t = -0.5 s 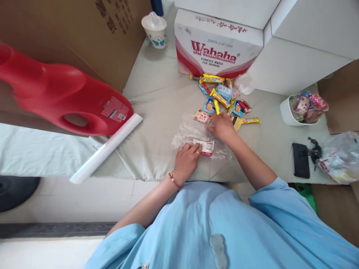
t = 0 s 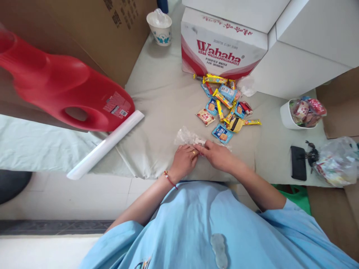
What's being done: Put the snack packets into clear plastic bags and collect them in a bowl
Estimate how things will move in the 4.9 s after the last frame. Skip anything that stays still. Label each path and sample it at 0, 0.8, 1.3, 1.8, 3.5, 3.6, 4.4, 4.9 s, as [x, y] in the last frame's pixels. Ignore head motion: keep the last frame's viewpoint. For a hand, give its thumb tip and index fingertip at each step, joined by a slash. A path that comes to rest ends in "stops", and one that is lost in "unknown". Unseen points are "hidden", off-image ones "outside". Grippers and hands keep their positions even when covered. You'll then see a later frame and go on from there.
red and white snack packet: [200, 145] [197, 153] [201, 146] [201, 146] hidden [266, 96] stops
clear plastic bag: [194, 140] [202, 150] [209, 147] [207, 145] hidden hidden hidden hidden
second clear plastic bag: [246, 86] [246, 86] [246, 86] [246, 86] [246, 86] [246, 86] [247, 109] [202, 142]
left hand: [196, 155]/[201, 157] [185, 150]/[183, 152] [203, 158]/[205, 147] [201, 157]/[207, 148] [178, 156]/[178, 156] [177, 158]/[177, 157] [184, 152]/[185, 153] [193, 145]/[188, 148]
right hand: [205, 154]/[194, 147] [209, 165]/[197, 156] [221, 146]/[223, 137] [212, 144]/[213, 145] unknown

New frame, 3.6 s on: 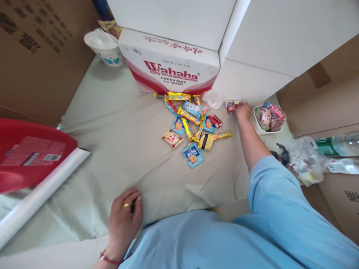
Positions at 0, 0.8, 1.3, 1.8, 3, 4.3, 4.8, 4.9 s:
second clear plastic bag: [213, 99] [211, 128] [169, 173] [139, 183] [140, 179] [142, 182] [141, 181] [144, 181]
pink translucent bowl: hidden [100, 85] [100, 85] [100, 85] [181, 109] [258, 153] [247, 143] [247, 143]
bunch of assorted snack packets: hidden [89, 72] [89, 72] [89, 72] [182, 113] [174, 110] stops
left hand: [141, 198]/[142, 195] [147, 191]/[150, 190] [156, 180]/[153, 183] [122, 196]/[125, 199] [123, 193]/[124, 195] [130, 190]/[125, 196] [131, 192]/[126, 196] [137, 194]/[133, 197]
right hand: [240, 104]/[240, 102] [215, 136]/[217, 138] [186, 169]/[189, 169] [135, 110]/[129, 103] [201, 108]/[209, 118] [253, 177]/[255, 175] unknown

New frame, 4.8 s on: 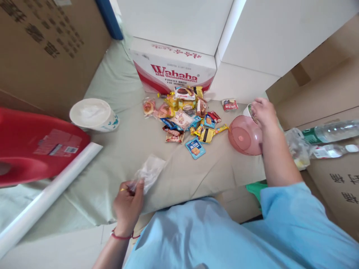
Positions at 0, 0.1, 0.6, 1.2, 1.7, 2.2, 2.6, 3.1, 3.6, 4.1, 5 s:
red and white snack packet: [229, 105] [229, 105] [233, 99] [240, 137] [234, 132] [230, 116] stops
second clear plastic bag: [149, 172] [152, 171] [154, 168] [156, 169] [154, 172] [153, 172] [161, 180] [163, 176] [172, 193] [179, 192] [188, 185]
pink translucent bowl: [245, 135] [245, 135] [245, 135] [245, 135] [239, 128] [233, 111] [234, 115] stops
white paper cup with teal pattern: [94, 116] [94, 116] [94, 116] [94, 116] [94, 116] [94, 116] [94, 116] [94, 116] [94, 116] [94, 116] [135, 130]
crumpled wad of plastic bags: [90, 113] [90, 113] [90, 113] [90, 113] [90, 113] [90, 113] [90, 113] [90, 113] [90, 113] [90, 113] [133, 126]
left hand: [142, 180]/[137, 186] [147, 183]/[142, 187] [149, 183]/[146, 186] [149, 182]/[146, 184] [150, 182]/[147, 184] [149, 181]/[146, 181] [167, 174]/[164, 175] [153, 170]/[153, 176] [158, 179]/[158, 181] [172, 184]/[167, 182] [142, 145]/[137, 137]

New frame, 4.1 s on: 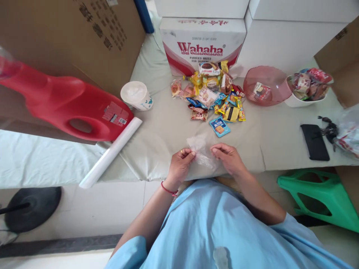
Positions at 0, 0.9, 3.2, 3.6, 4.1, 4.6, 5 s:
second clear plastic bag: [203, 151] [213, 145] stops
white paper cup with teal pattern: [136, 96] [165, 105] [209, 136] [206, 138] [287, 131] [348, 39] hidden
crumpled wad of plastic bags: [134, 93] [163, 100] [233, 70] [239, 70] stops
left hand: [196, 152]/[192, 153] [170, 116]/[166, 110] [197, 149]/[202, 146] [194, 153]/[199, 150] [215, 161]/[222, 157] [198, 161]/[199, 152] [185, 155]/[185, 154]
right hand: [212, 149]/[210, 150] [251, 144]/[248, 143] [241, 56]/[241, 71] [233, 69]/[230, 70] [294, 152]/[291, 149] outside [246, 129]/[243, 128]

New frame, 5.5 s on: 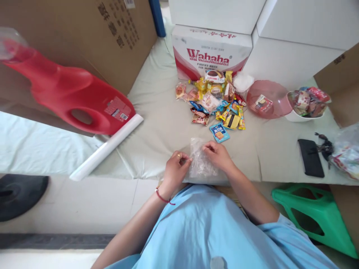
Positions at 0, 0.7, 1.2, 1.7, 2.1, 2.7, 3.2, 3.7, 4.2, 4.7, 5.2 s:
second clear plastic bag: [200, 158] [202, 150] [198, 155] [202, 156] [202, 147] [201, 152] [202, 155] [202, 158] [198, 156] stops
pale pink biscuit packet: [210, 102] [210, 102] [210, 102] [210, 102] [210, 102] [210, 102] [210, 102] [210, 102] [210, 102] [217, 99] [207, 153]
left hand: [191, 159]/[189, 161] [176, 154]/[168, 155] [171, 174]/[166, 162] [190, 149]/[187, 142] [167, 135]/[174, 143] [176, 151]/[171, 153] [183, 164]/[176, 170] [175, 150]/[175, 148] [193, 148]/[193, 135] [194, 149]/[193, 135] [191, 145]/[193, 133]
right hand: [200, 147]/[202, 152] [242, 153]/[241, 152] [226, 162]/[226, 164] [228, 165]/[226, 167] [243, 172]/[239, 172] [222, 140]/[220, 141] [228, 139]/[230, 141] [225, 146]/[224, 146] [238, 119]/[236, 120] [223, 104]/[222, 106] [215, 167]/[210, 163]

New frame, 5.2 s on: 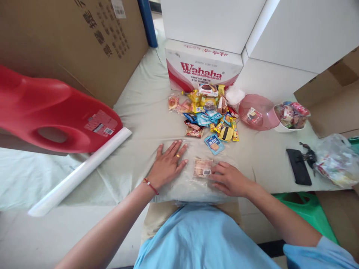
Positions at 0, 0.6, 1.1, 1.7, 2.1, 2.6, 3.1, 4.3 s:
second clear plastic bag: [199, 178] [199, 178] [199, 178] [199, 178] [199, 178] [200, 173] [203, 175] [197, 164]
red snack packet: [233, 113] [233, 113] [230, 111] [200, 165] stops
left hand: [186, 160]/[187, 146] [184, 156]/[185, 142] [185, 157]/[184, 142] [185, 158]/[185, 142] [186, 158]/[184, 142] [174, 187]/[187, 173] [181, 178]/[184, 161] [174, 176]/[182, 167]
right hand: [212, 183]/[207, 179] [223, 135]/[218, 133] [236, 114]/[235, 113] [204, 173]/[201, 164] [201, 170]/[200, 161] [223, 204]/[221, 187] [229, 175]/[224, 178] [220, 158]/[226, 163]

